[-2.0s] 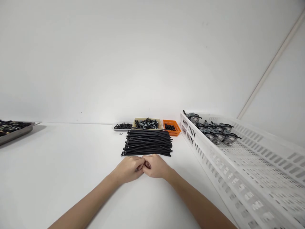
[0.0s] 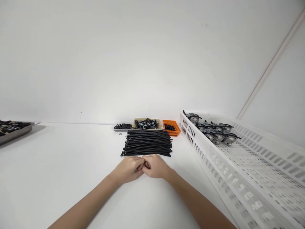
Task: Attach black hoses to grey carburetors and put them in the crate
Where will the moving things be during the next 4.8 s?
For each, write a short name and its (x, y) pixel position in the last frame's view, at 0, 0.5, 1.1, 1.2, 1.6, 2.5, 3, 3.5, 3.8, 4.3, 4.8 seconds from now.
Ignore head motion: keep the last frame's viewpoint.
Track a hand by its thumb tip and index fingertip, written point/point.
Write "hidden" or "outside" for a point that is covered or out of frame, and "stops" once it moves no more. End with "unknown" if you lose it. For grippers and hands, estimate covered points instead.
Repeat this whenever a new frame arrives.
left hand: (140, 166)/(138, 170) (139, 167)/(138, 170) (139, 167)/(137, 169) (140, 167)/(137, 169) (139, 167)/(137, 170) (140, 167)/(138, 171) (139, 167)/(138, 170) (140, 166)/(138, 170) (143, 170)/(140, 172) (142, 167)/(144, 166) (142, 167)/(145, 166)
right hand: (145, 167)/(146, 168) (146, 167)/(147, 167) (146, 167)/(148, 166) (146, 167)/(148, 166) (146, 167)/(148, 167) (146, 167)/(147, 167) (146, 167)/(147, 167) (147, 166)/(147, 167) (153, 135)/(151, 135) (150, 124)/(151, 123) (151, 124)/(152, 121)

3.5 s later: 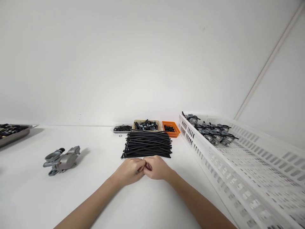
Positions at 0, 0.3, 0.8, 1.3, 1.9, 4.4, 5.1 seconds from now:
grey carburetor: (63, 161) (63, 161) (63, 161) (63, 161) (63, 161) (94, 177) (144, 161)
short black hose with metal cap: hidden hidden hidden hidden (152, 121) (143, 157) (154, 144)
left hand: (141, 168)/(139, 172) (144, 172)/(140, 174) (142, 169)/(144, 168) (143, 169)/(145, 168) (141, 168)/(144, 167) (87, 177)/(89, 178) (145, 162)/(146, 145)
right hand: (147, 168)/(148, 169) (153, 136)/(151, 136) (149, 126)/(150, 125) (150, 126)/(151, 123) (150, 122)/(151, 123) (144, 158)/(142, 157) (152, 144)/(151, 142)

